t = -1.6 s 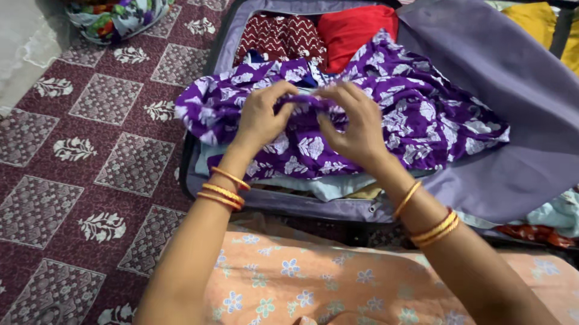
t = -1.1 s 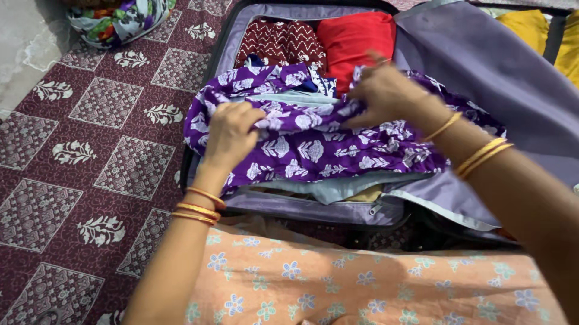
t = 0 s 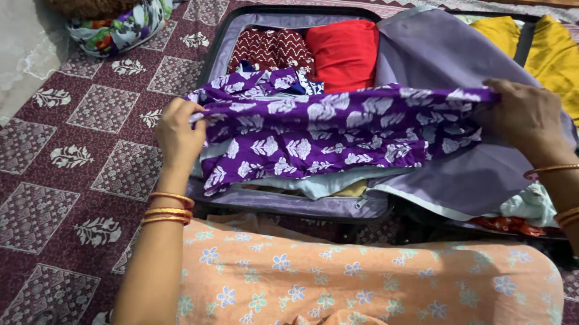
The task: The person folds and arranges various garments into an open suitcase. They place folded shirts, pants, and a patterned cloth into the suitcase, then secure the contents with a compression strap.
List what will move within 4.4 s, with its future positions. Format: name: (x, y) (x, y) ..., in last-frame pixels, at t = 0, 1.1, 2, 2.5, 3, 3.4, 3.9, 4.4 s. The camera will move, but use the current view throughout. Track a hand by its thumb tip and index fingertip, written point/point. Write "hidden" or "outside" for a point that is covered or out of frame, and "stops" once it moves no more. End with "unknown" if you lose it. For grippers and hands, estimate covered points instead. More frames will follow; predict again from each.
purple garment with white floral print: (335, 126) (343, 115) (325, 136) (324, 133) (315, 139) (313, 133) (336, 134) (341, 133)
left hand: (205, 122)/(202, 114) (199, 81)/(204, 76) (298, 131)/(291, 105) (317, 153)/(300, 119) (289, 128)/(267, 108) (290, 130)/(268, 105) (277, 130)/(266, 122) (262, 139)/(263, 136)
right hand: (484, 107)/(487, 86) (514, 78)/(518, 76) (332, 122)/(335, 103) (380, 94)/(407, 80) (264, 97)/(255, 89) (280, 25)/(280, 25) (402, 98)/(391, 93) (411, 88)/(404, 82)

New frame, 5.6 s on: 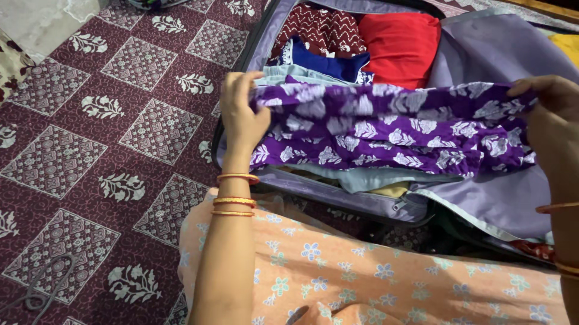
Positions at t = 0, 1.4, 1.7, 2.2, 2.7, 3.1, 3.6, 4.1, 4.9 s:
purple garment with white floral print: (385, 122) (371, 119) (374, 121) (374, 120) (377, 120) (334, 118) (321, 121) (345, 115) (303, 127)
left hand: (262, 103)/(260, 79) (340, 129)/(342, 101) (342, 135)/(331, 93) (343, 131)/(332, 91) (342, 130)/(331, 92) (327, 129)/(325, 92) (369, 131)/(363, 94) (381, 133)/(381, 104) (281, 73)/(270, 46)
right hand: (520, 106)/(515, 92) (370, 144)/(373, 116) (428, 142)/(452, 106) (526, 169)/(491, 175) (491, 110)/(506, 113) (355, 144)/(349, 115) (407, 123)/(428, 114) (410, 99)/(411, 88) (314, 94)/(315, 84)

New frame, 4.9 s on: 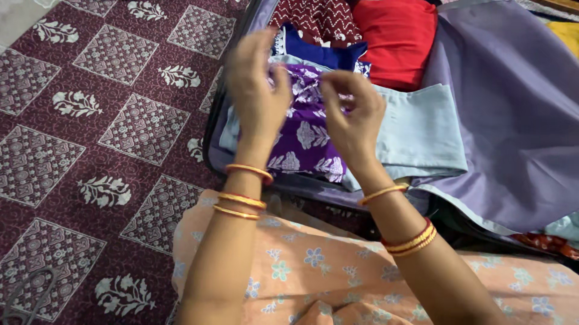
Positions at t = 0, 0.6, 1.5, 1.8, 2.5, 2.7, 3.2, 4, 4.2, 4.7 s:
purple garment with white floral print: (306, 125) (299, 122) (297, 121) (304, 51) (298, 88) (297, 95) (294, 104) (285, 100) (288, 101) (261, 102)
light blue pants: (385, 135) (385, 135) (385, 135) (385, 135) (385, 135) (385, 135) (385, 135) (385, 135) (381, 128) (308, 97)
left hand: (279, 65)/(268, 35) (313, 105)/(301, 74) (312, 101)/(299, 72) (248, 61)/(246, 47) (278, 71)/(251, 50) (270, 67)/(244, 48) (270, 74)/(246, 57) (328, 106)/(319, 77) (328, 109)/(321, 78) (330, 121)/(322, 91)
right hand: (318, 90)/(319, 78) (300, 113)/(314, 83) (325, 115)/(333, 109) (330, 33)/(334, 20) (276, 139)/(272, 122) (283, 104)/(280, 90) (280, 80)/(289, 70) (435, 138)/(459, 130) (437, 141)/(455, 135) (296, 30)/(300, 22)

